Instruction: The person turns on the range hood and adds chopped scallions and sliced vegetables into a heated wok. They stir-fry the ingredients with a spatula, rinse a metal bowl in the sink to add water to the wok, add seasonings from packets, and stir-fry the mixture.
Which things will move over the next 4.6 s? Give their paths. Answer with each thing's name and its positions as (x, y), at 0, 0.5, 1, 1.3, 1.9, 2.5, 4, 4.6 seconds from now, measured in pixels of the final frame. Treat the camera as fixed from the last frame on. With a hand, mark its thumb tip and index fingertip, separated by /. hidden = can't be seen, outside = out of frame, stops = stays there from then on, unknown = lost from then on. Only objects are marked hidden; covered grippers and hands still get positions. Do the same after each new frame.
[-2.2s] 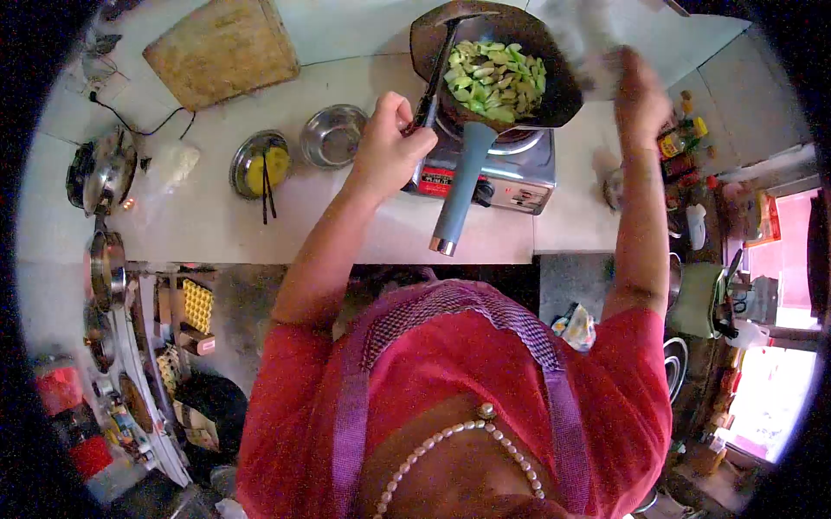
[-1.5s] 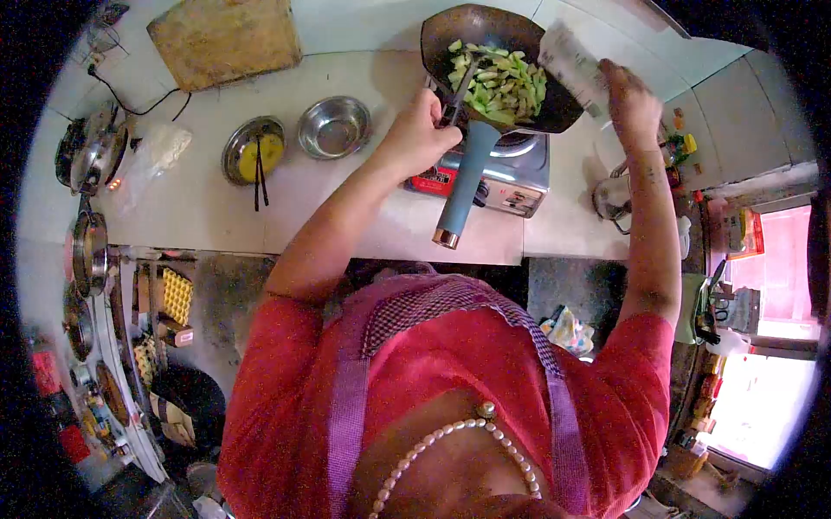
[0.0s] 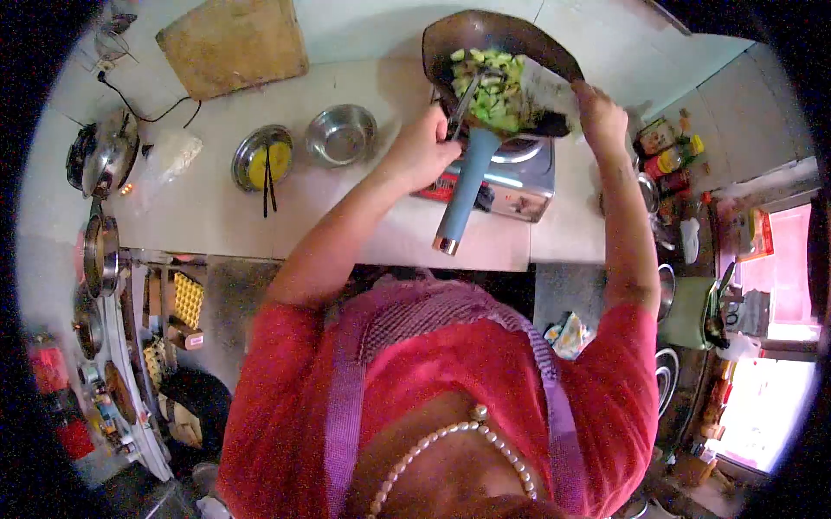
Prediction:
white and green seasoning packet: (549, 96) (559, 91) (558, 88) (621, 93) (604, 231) hidden (579, 273) (579, 273)
metal spatula with dark handle: (464, 104) (464, 103) (465, 103) (466, 102) (465, 109) (519, 135) (553, 101) (572, 91)
left hand: (452, 146)/(439, 137) (451, 142)/(438, 133) (449, 147)/(438, 139) (448, 143)/(437, 136) (455, 144)/(442, 137) (512, 182)/(523, 177) (465, 179)/(473, 187) (464, 179)/(472, 186)
right hand: (589, 97)/(578, 84) (592, 98)/(582, 85) (591, 97)/(583, 83) (640, 127)/(642, 119) (590, 243)/(594, 245) (542, 169)/(533, 152) (610, 142)/(605, 145) (649, 124)/(626, 101)

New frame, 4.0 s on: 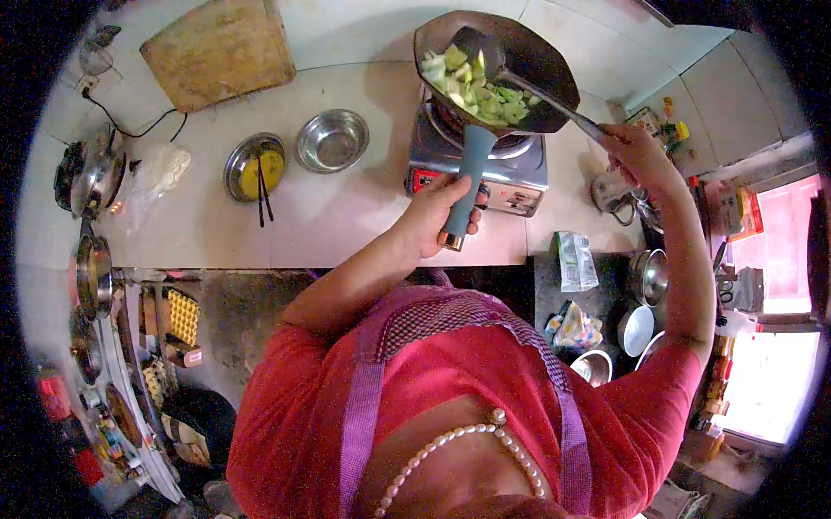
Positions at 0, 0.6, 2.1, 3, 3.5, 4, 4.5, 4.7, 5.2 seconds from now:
metal spatula with dark handle: (545, 97) (562, 88) (549, 59) (579, 104) (547, 108) (539, 128) (541, 137) stops
right hand: (603, 136)/(598, 138) (640, 117)/(616, 96) (606, 111)/(597, 87) (616, 138)/(614, 128) (611, 150)/(611, 136) (576, 189)/(574, 159) (740, 219)/(741, 218) (736, 238)/(738, 242) (726, 247)/(728, 251)

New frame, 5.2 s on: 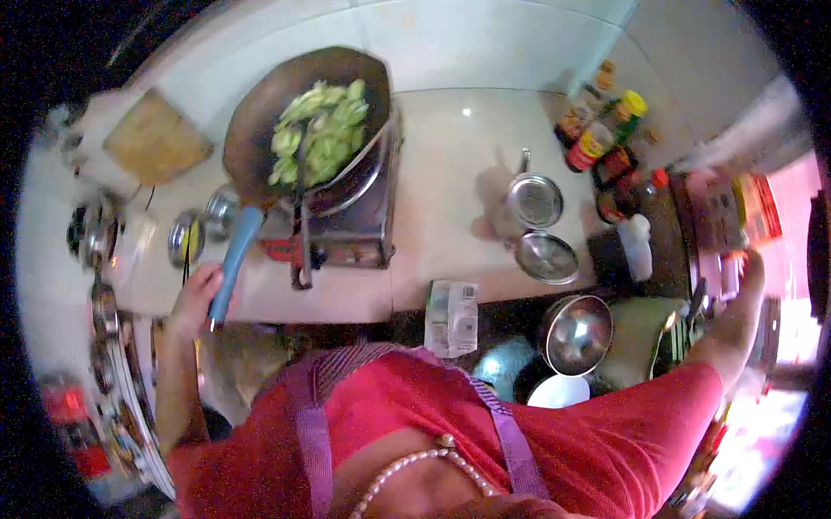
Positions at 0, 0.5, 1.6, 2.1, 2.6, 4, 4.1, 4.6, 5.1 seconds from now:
metal spatula with dark handle: (300, 201) (300, 201) (203, 193) (217, 187) (232, 191) (259, 215) stops
red and orange seasoning bag: (754, 210) (787, 169) (209, 138) (239, 104) (235, 124) (174, 132) (165, 154) (187, 152) (660, 259)
left hand: (218, 273)/(226, 270) (219, 268)/(210, 238) (168, 254)/(181, 247) (181, 244)/(193, 240) (198, 244)/(204, 253) (181, 196)/(183, 150) (197, 180)/(205, 137) (208, 163)/(210, 142) (189, 149)/(195, 123)
right hand: (732, 261)/(736, 265) (798, 200)/(798, 198) (351, 68)/(326, 49) (385, 72)/(357, 46) (381, 75)/(354, 57) (342, 92)/(357, 97) (309, 116)/(316, 119) (279, 148)/(289, 135) (758, 200)/(752, 174)

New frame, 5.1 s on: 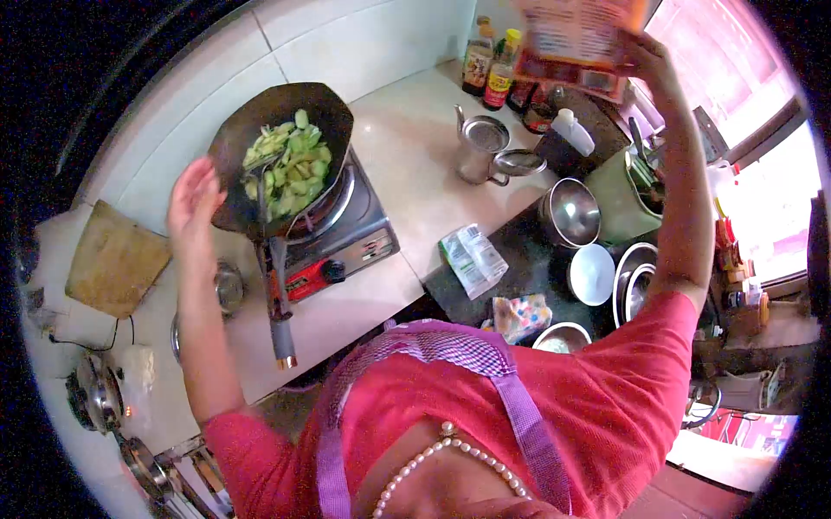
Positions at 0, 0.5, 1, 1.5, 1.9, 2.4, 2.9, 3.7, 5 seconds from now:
metal spatula with dark handle: (267, 240) (267, 240) (267, 240) (284, 222) (283, 142) (286, 126) (294, 166) (283, 160) (264, 164)
red and orange seasoning bag: (578, 42) (633, 72) (646, 90) stops
left hand: (208, 181)/(201, 163) (155, 256)/(151, 246) (219, 260)/(214, 249) (256, 312)/(274, 299) (263, 307)/(282, 300) (262, 310)/(277, 307) (261, 309)/(278, 308) (258, 316)/(279, 308) (262, 332)/(277, 310)
right hand: (623, 39)/(614, 30) (653, 82)/(657, 82) (597, 48)/(586, 24) (277, 281)/(284, 266) (322, 132)/(297, 120) (333, 135)/(324, 117) (329, 170)/(338, 165) (338, 142)/(325, 133) (325, 168)/(316, 146)

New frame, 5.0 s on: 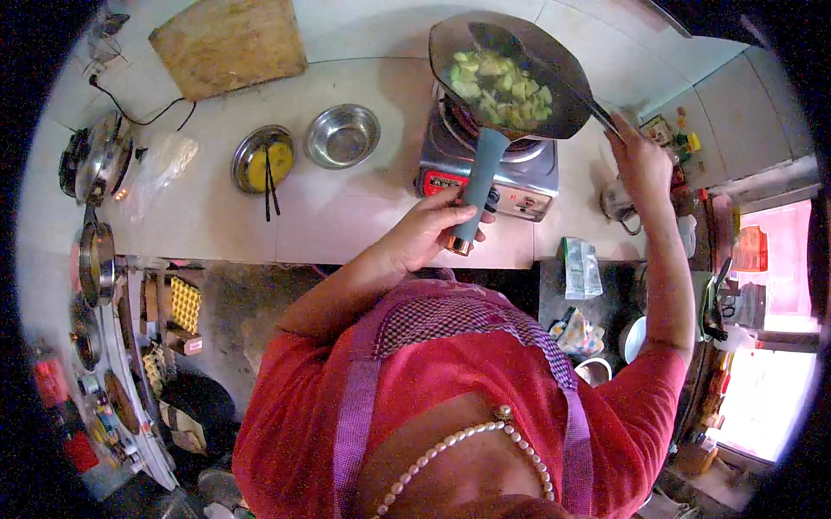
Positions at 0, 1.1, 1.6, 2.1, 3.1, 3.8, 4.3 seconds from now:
metal spatula with dark handle: (561, 83) (577, 102) (586, 107) (532, 135) (521, 169) hidden hidden
shallow steel bowl: (341, 136) (341, 136) (341, 136) (341, 136) (295, 246) (158, 305) (113, 254)
left hand: (471, 206)/(485, 197) (469, 207)/(482, 195) (466, 213)/(480, 197) (362, 188)/(369, 190) (291, 281)/(293, 270) (159, 337)/(164, 329) (117, 285)/(122, 283)
right hand: (617, 137)/(618, 117) (641, 147)/(631, 127) (655, 160)/(647, 132) (571, 190)/(579, 160) (372, 302)/(376, 283) (188, 298)/(192, 287) (127, 248)/(129, 239)

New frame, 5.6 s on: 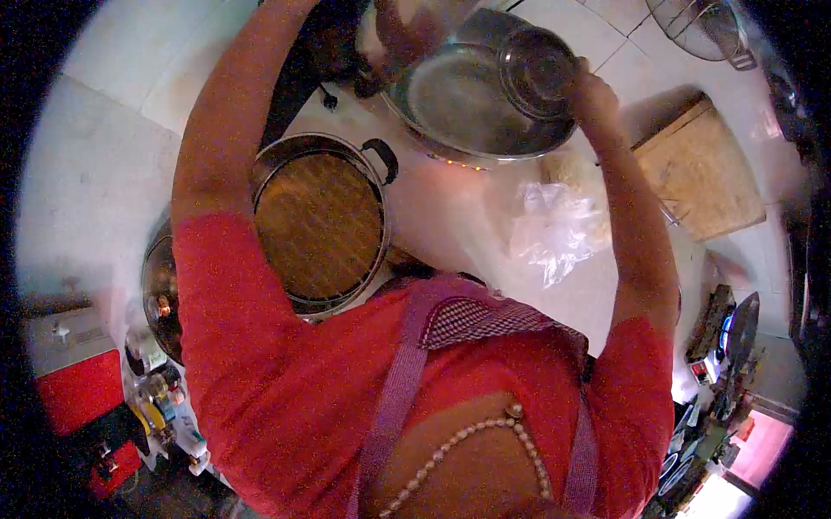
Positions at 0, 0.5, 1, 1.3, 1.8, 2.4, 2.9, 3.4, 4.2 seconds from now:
shallow steel bowl: hidden hidden hidden (670, 295) (665, 409) (697, 446) (744, 404) (754, 349) (765, 342)
domed steel pot lid with black knob: hidden hidden hidden (490, 80) (542, 114) (557, 115) stops

